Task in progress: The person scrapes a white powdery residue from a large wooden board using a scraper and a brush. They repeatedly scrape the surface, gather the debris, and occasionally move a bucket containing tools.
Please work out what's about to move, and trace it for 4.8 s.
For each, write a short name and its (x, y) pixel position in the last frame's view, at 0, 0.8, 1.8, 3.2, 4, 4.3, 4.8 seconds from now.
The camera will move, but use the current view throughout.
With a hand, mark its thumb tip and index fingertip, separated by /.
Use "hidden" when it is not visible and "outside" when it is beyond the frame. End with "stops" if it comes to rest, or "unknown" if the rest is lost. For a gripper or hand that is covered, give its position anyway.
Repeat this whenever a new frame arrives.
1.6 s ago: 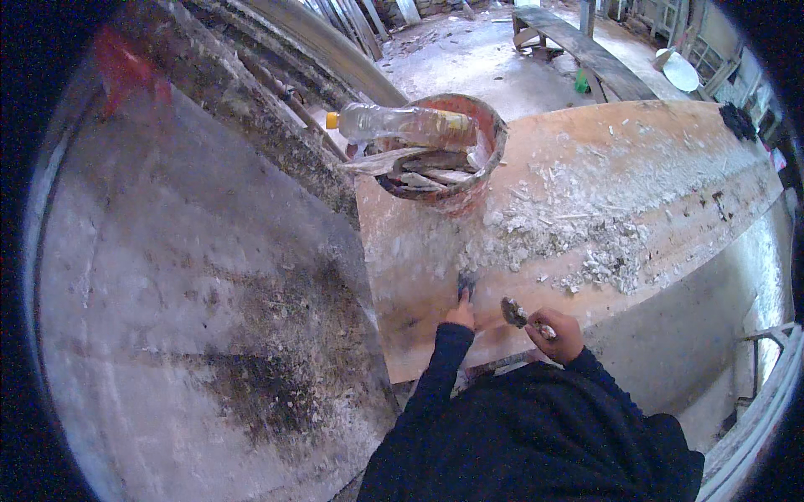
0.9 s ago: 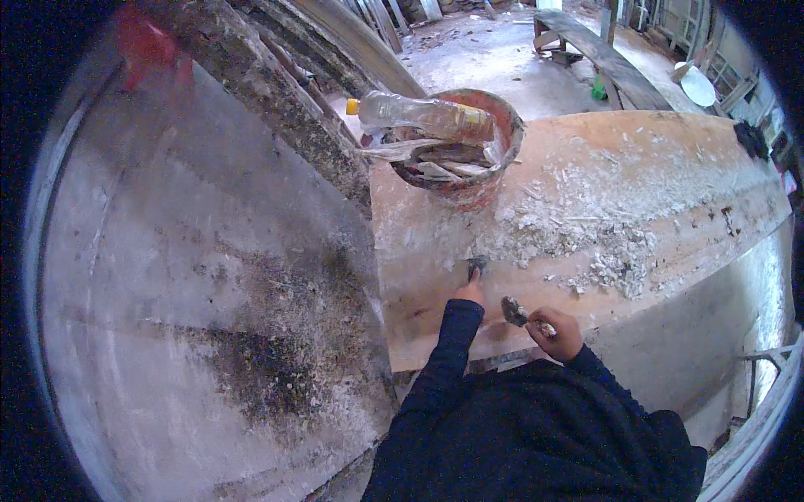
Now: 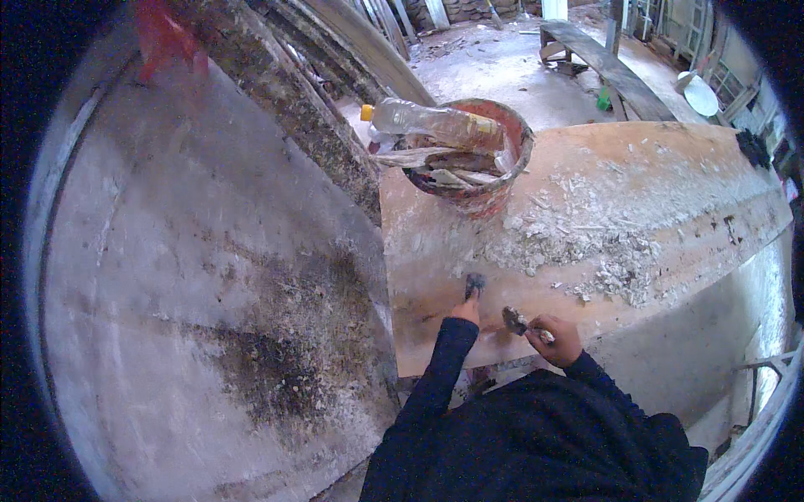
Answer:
metal scraper: (474, 287) (443, 338) (454, 324) (521, 314) (518, 301) stops
dirty paintbrush: (523, 325) (445, 274) (570, 249) (567, 292) (573, 303) stops
left hand: (479, 300)/(477, 287) (444, 361)/(430, 335) (454, 351)/(439, 325) (505, 340)/(493, 314) (490, 316)/(476, 297) (370, 210)/(389, 206) (378, 148)/(403, 144)
right hand: (529, 334)/(534, 328) (451, 271)/(456, 263) (571, 249)/(573, 248) (576, 289)/(576, 285) (584, 324)/(569, 310) (533, 162)/(528, 160) (517, 152)/(527, 151)

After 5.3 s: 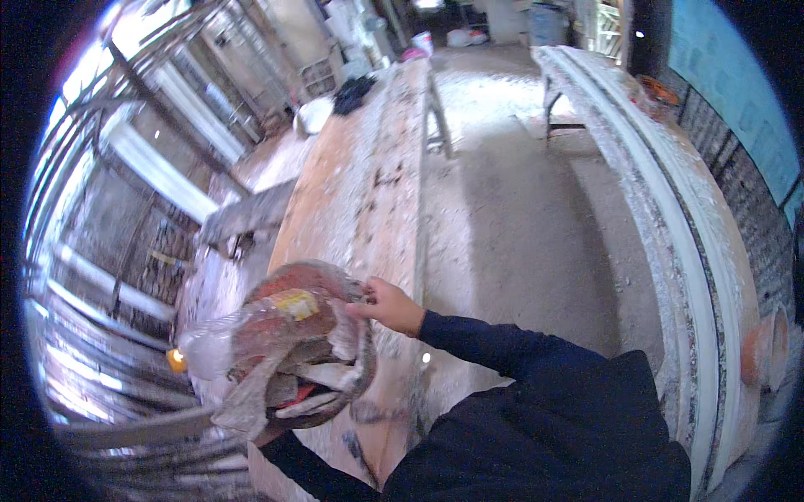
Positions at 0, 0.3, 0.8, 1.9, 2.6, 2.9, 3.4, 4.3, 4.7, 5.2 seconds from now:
metal scraper: (358, 454) (358, 454) (358, 454) (358, 454) (358, 454) (358, 454) (358, 454) (365, 445) (354, 476) outside
dirty paintbrush: (381, 412) (381, 412) (381, 412) (381, 412) (381, 412) (381, 412) (381, 412) (383, 404) (359, 395) (353, 399)
orange bucket with tools and plastic bottle: (301, 345) (484, 216) (689, 193) (755, 252) (751, 253) (751, 253) hidden hidden hidden hidden
left hand: (220, 416)/(230, 378) (353, 251)/(386, 224) (617, 135)/(647, 154) (739, 187)/(746, 223) (676, 281)/(694, 289) (656, 317)/(634, 334) (512, 285)/(479, 321) (383, 453)/(370, 456) (381, 476)/(372, 482) outside
right hand: (348, 312)/(357, 297) (542, 222)/(548, 218) (720, 247)/(725, 250) (762, 297)/(762, 302) (706, 283)/(706, 286) (666, 237)/(681, 271) (463, 342)/(452, 364) (405, 400)/(396, 410) (367, 396)/(357, 391) (353, 401)/(348, 391)

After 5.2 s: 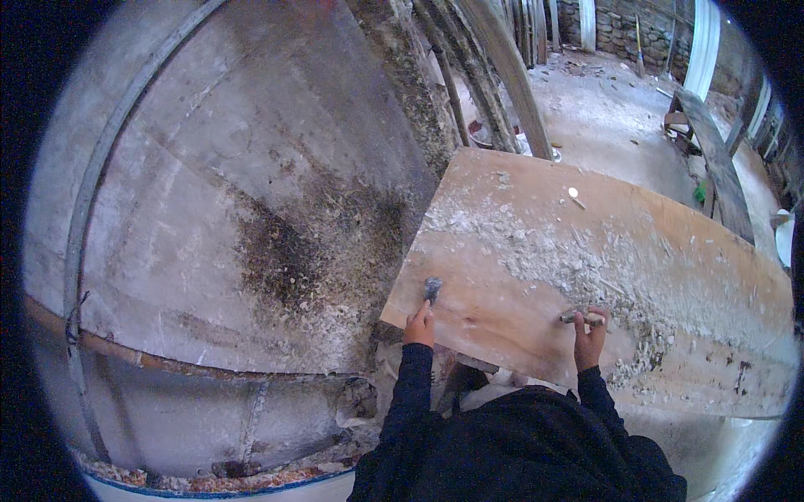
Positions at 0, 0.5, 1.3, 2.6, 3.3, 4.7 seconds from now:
metal scraper: (431, 294) (414, 254) (409, 252) (423, 236) (405, 270) (421, 231)
dirty paintbrush: (579, 316) (543, 307) (481, 292) (474, 282) (483, 226) (567, 262)
left hand: (429, 315)/(426, 300) (420, 274)/(421, 264) (416, 275)/(419, 266) (430, 257)/(434, 249) (405, 295)/(410, 284) (425, 255)/(427, 245)
right hand: (577, 316)/(588, 311) (553, 307)/(557, 308) (491, 301)/(496, 300) (478, 288)/(486, 284) (483, 220)/(494, 224) (572, 261)/(579, 265)

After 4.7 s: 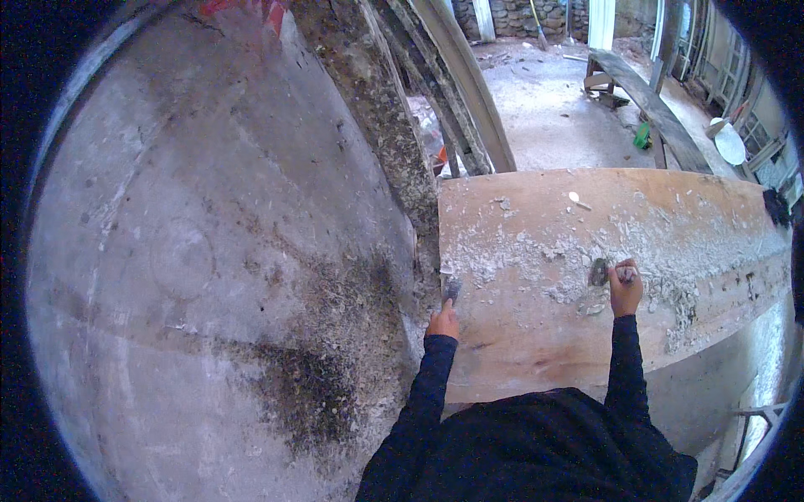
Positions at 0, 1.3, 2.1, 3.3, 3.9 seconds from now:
metal scraper: (451, 294) (447, 285) (472, 320) (452, 287) (449, 288)
dirty paintbrush: (609, 272) (543, 302) (444, 261) (546, 269) (536, 300)
left hand: (452, 314)/(448, 302) (450, 303)/(448, 291) (472, 333)/(473, 323) (455, 304)/(451, 294) (455, 308)/(452, 297)
right hand: (610, 269)/(617, 269) (548, 304)/(555, 302) (443, 263)/(448, 255) (548, 268)/(555, 266) (539, 301)/(548, 300)

